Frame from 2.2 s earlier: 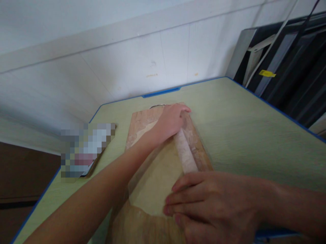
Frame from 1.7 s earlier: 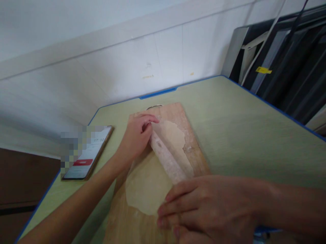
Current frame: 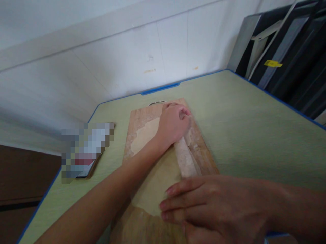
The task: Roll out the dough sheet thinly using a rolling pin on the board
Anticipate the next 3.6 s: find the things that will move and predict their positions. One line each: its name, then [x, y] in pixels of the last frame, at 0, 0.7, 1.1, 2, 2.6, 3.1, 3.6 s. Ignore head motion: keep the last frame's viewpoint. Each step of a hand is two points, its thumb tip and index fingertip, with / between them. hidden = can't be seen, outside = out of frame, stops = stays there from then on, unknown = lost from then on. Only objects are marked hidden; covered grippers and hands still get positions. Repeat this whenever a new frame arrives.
floured rolling pin: [186, 161] [193, 158] [184, 157] [188, 156] [161, 152] [168, 123] [166, 135]
left hand: [182, 117]/[190, 117] [195, 115]/[198, 110] [182, 116]/[189, 107] [176, 116]/[190, 104] [142, 151]/[141, 139] [147, 115]/[150, 112] [150, 136]/[151, 123]
right hand: outside/[168, 228] outside/[170, 218] outside/[174, 230] outside/[171, 229] [194, 174]/[171, 167] [176, 112]/[173, 106] [177, 130]/[176, 116]

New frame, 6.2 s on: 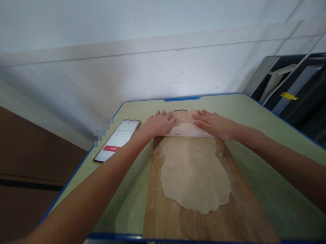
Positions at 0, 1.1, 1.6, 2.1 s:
floured rolling pin: [184, 131] [188, 148] [191, 163] [190, 161]
left hand: [175, 121]/[174, 118] [178, 148]/[173, 136] [176, 175]/[170, 143] [171, 167]/[165, 144]
right hand: [193, 122]/[189, 118] [204, 152]/[196, 135] [219, 171]/[206, 155] [221, 166]/[207, 144]

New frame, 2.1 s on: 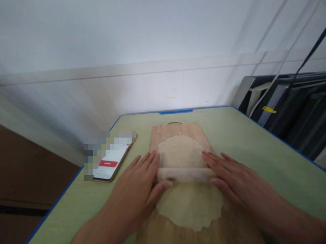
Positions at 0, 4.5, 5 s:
floured rolling pin: [184, 175] [188, 203] [190, 207]
left hand: [165, 181]/[161, 157] [158, 177]/[162, 166] [158, 174]/[162, 159]
right hand: [214, 179]/[200, 157] [224, 205]/[212, 178] [228, 217]/[209, 189]

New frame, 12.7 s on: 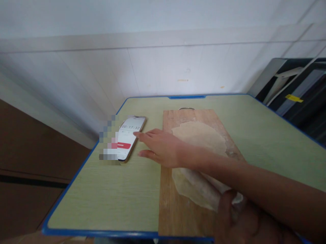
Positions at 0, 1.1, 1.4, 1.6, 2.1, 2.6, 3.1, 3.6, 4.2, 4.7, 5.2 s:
floured rolling pin: [209, 191] [210, 181] [208, 186] [207, 183] [209, 190] [211, 200] [208, 204] [207, 211] [207, 196] [224, 166] [209, 154]
left hand: [267, 235]/[272, 230] [322, 236]/[273, 207] [320, 235]/[280, 206] outside/[275, 210] outside/[283, 227] outside/[290, 235] outside outside outside/[279, 240] outside/[252, 218] [181, 177]/[188, 161]
right hand: [139, 152]/[137, 134] [147, 145]/[137, 138] [137, 161]/[127, 150] [142, 151]/[134, 140] [142, 152]/[134, 145] [141, 155]/[130, 148] [143, 156]/[132, 153] [139, 159]/[128, 158] [157, 148]/[140, 147] [220, 130]/[209, 126] [226, 132]/[229, 138]

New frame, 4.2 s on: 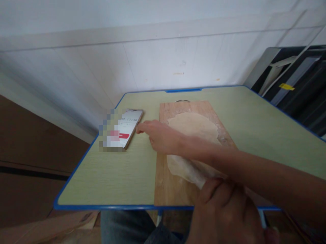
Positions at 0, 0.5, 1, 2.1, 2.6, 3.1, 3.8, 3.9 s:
floured rolling pin: [197, 175] [213, 150] [199, 140] [193, 131] [196, 133] [195, 130] [195, 131] [197, 139]
left hand: [291, 231]/[256, 206] [235, 206]/[234, 190] [172, 158]/[180, 146] [172, 122]/[164, 133] [171, 125]/[165, 135] [171, 126]/[165, 137] [173, 127]/[166, 136] [173, 129]/[168, 135]
right hand: [153, 137]/[137, 137] [212, 119]/[203, 116] [217, 120]/[220, 126] [215, 120]/[217, 130] [216, 121]/[223, 130] [216, 123]/[222, 132] [217, 125]/[221, 136] [217, 127]/[220, 137]

